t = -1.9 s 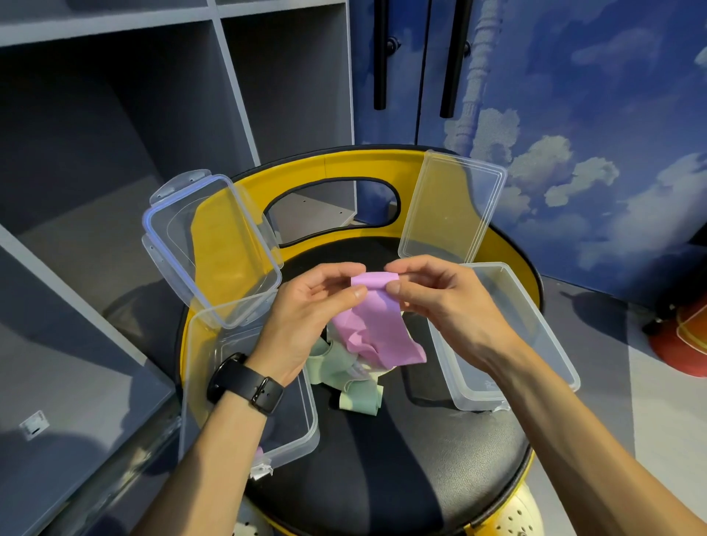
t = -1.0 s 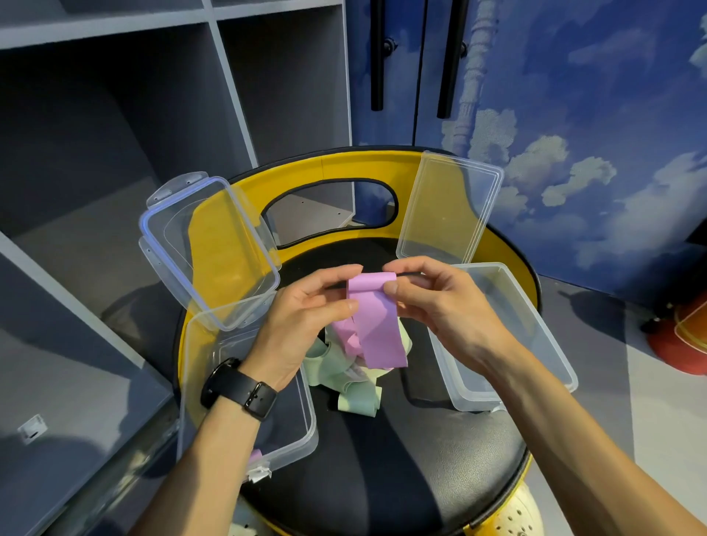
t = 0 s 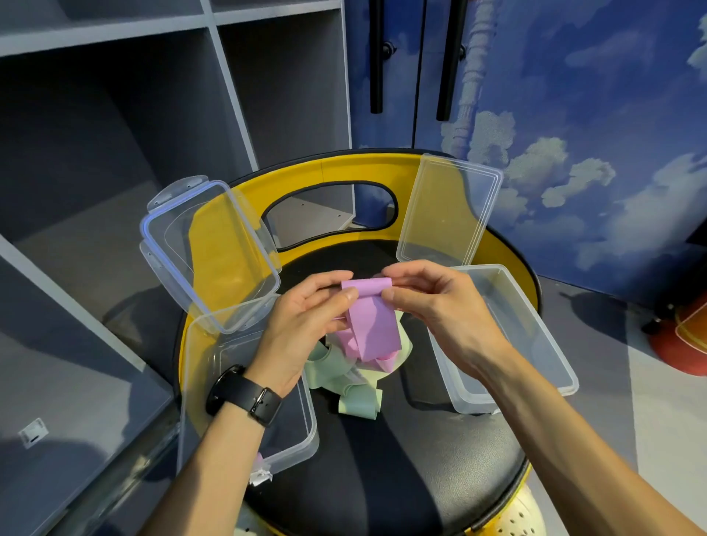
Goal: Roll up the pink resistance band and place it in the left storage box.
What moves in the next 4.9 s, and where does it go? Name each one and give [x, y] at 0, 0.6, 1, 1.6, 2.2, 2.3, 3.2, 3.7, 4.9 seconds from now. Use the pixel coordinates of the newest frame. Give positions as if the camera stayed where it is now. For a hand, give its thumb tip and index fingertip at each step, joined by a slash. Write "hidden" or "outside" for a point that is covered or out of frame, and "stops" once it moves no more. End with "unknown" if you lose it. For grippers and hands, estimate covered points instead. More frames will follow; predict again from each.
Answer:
pink resistance band: [370, 314] [368, 314] [367, 313] [367, 307] [366, 305] [367, 304] [336, 332] [230, 405] [233, 448]
left hand: [355, 293]/[354, 272] [355, 307]/[357, 282] [352, 299]/[354, 280] [348, 299]/[356, 279] [351, 312]/[358, 290] [354, 308]/[359, 287] [338, 337]/[340, 323] [235, 405]/[233, 399] [241, 435]/[240, 423]
right hand: [386, 294]/[382, 274] [382, 294]/[375, 288] [384, 308]/[377, 288] [383, 309]/[374, 294] [382, 307]/[377, 298] [382, 309]/[377, 298] [349, 343]/[343, 320] [317, 346]/[311, 327] [282, 366]/[279, 352]

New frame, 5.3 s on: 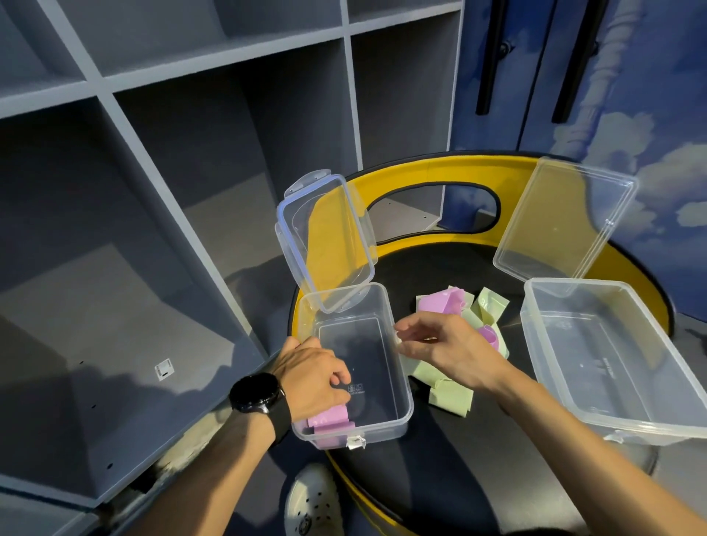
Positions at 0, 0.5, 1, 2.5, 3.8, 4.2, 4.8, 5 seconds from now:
pink resistance band: [445, 303] [445, 303] [480, 335] [498, 223] [515, 114] [511, 131] [496, 114] [464, 118]
left hand: [356, 384]/[353, 374] [431, 330]/[425, 337] [490, 326]/[491, 313] [471, 118]/[506, 113] outside outside outside outside
right hand: [399, 344]/[394, 333] [479, 327]/[475, 315] [524, 321]/[511, 313] [513, 132]/[503, 141] [478, 279]/[470, 256] [473, 312]/[462, 275] [513, 259]/[500, 253] [561, 184]/[552, 187]

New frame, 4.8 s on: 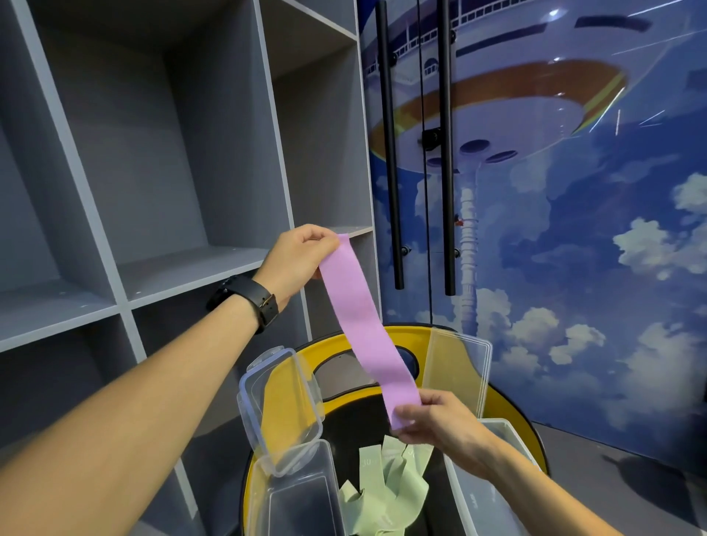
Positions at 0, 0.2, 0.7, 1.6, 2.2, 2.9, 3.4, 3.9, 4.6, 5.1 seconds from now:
pink resistance band: [368, 334] [356, 331] [349, 363] [380, 411] [372, 376] [382, 420] [393, 501] stops
left hand: [334, 235]/[337, 240] [293, 280]/[295, 271] [284, 409]/[289, 417] [368, 319]/[372, 309] [359, 306]/[363, 298] [373, 362]/[378, 352] [379, 421]/[387, 411] [386, 426]/[392, 414] [384, 429]/[388, 411] [384, 435]/[390, 424]
right hand: [394, 413]/[389, 409] [411, 365]/[409, 366] [388, 290]/[385, 299] [367, 320]/[368, 321] [371, 303]/[367, 303] [391, 358]/[386, 356] [399, 417]/[393, 413] [401, 420]/[395, 418] [398, 425]/[394, 423] [396, 433]/[393, 430]

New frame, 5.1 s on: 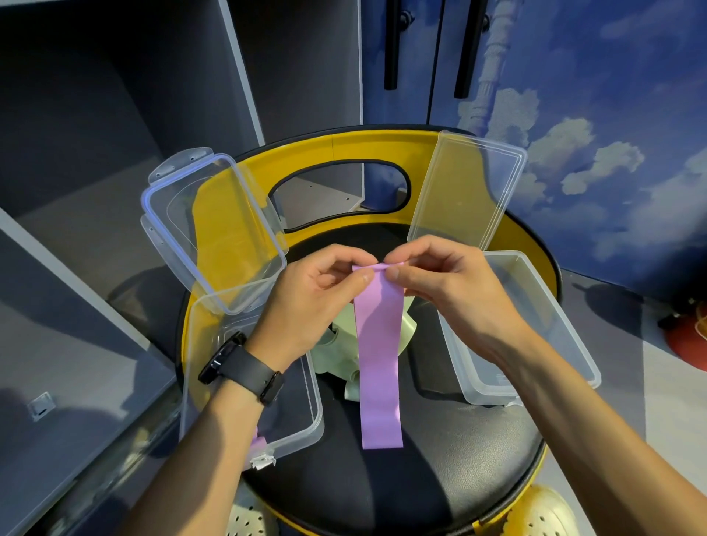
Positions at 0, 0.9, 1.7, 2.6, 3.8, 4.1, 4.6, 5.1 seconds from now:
pink resistance band: [379, 354] [375, 352] [377, 342] [382, 329] [376, 313] [387, 296] [379, 301] [377, 296]
left hand: [369, 273]/[380, 259] [366, 271]/[372, 255] [365, 274]/[372, 253] [363, 263]/[370, 254] [366, 275]/[373, 252] [368, 264]/[370, 248] [363, 284]/[372, 259] [365, 273]/[369, 255]
right hand: [389, 271]/[385, 267] [388, 269]/[385, 256] [391, 268]/[383, 264] [394, 275]/[391, 261] [397, 267]/[389, 260] [397, 274]/[394, 257] [395, 270]/[386, 268] [395, 284]/[391, 259]

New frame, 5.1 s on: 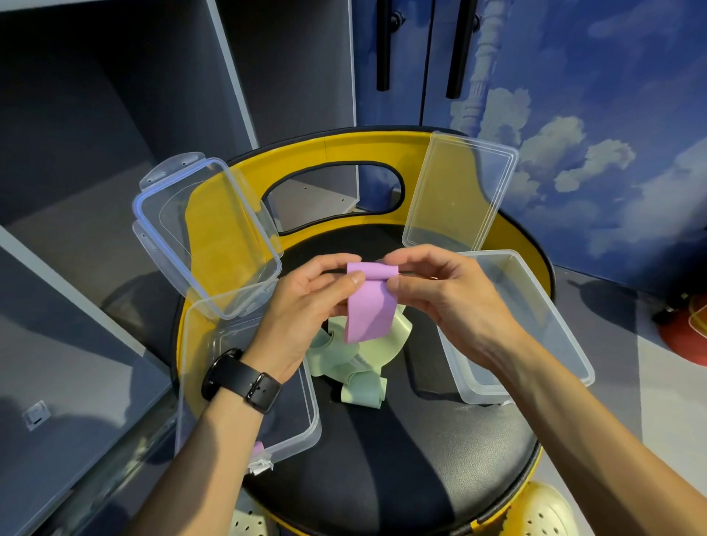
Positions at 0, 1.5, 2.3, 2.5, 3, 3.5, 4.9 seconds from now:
pink resistance band: [371, 298] [367, 300] [365, 297] [365, 294] [363, 295] [344, 313] [232, 388]
left hand: [358, 275]/[362, 257] [354, 285]/[360, 267] [353, 286]/[359, 272] [353, 286]/[359, 272] [352, 294]/[359, 280] [352, 319]/[354, 301] [229, 385]/[238, 371]
right hand: [389, 287]/[384, 261] [384, 287]/[381, 266] [381, 299]/[376, 279] [380, 296]/[377, 272] [375, 299]/[370, 286] [359, 325]/[356, 302] [247, 370]/[248, 328]

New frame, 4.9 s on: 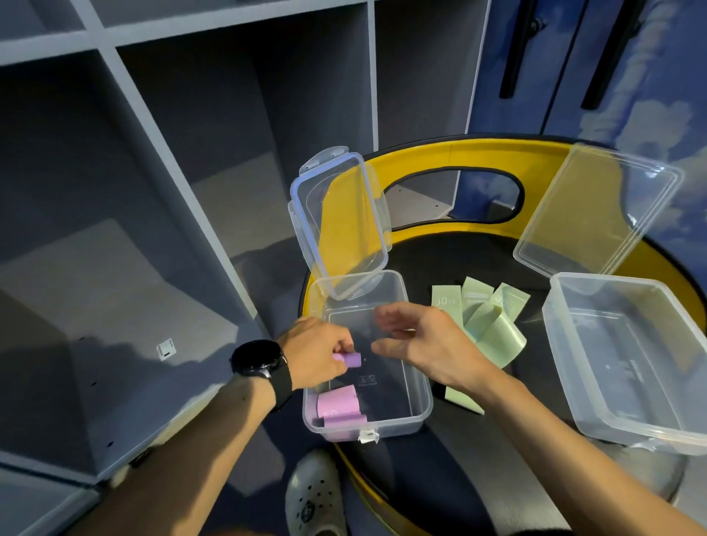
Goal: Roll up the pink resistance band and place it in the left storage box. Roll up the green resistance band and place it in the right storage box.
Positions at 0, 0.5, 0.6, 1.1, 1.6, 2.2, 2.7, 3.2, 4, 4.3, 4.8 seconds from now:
pink resistance band: [348, 360] [345, 384] [346, 386] [348, 383] hidden hidden hidden hidden hidden hidden hidden
green resistance band: [446, 302] [446, 302] [446, 302] [446, 302] [446, 302] [446, 302] [447, 325] [452, 320] [544, 239] [623, 204] outside
left hand: [346, 357]/[353, 347] [348, 379]/[350, 368] [349, 380]/[350, 368] [360, 367]/[359, 357] [467, 335]/[459, 344] [477, 309]/[474, 299] [451, 287]/[450, 276] [455, 279]/[457, 284] [559, 129]/[565, 134] [671, 12]/[669, 16] outside
right hand: [373, 346]/[373, 309] [391, 336]/[387, 308] [394, 336]/[390, 309] [407, 335]/[401, 315] [520, 335]/[512, 319] [547, 336]/[538, 321] [504, 320]/[496, 311] [493, 310]/[484, 297] [538, 236]/[524, 229] [575, 206]/[558, 217] outside

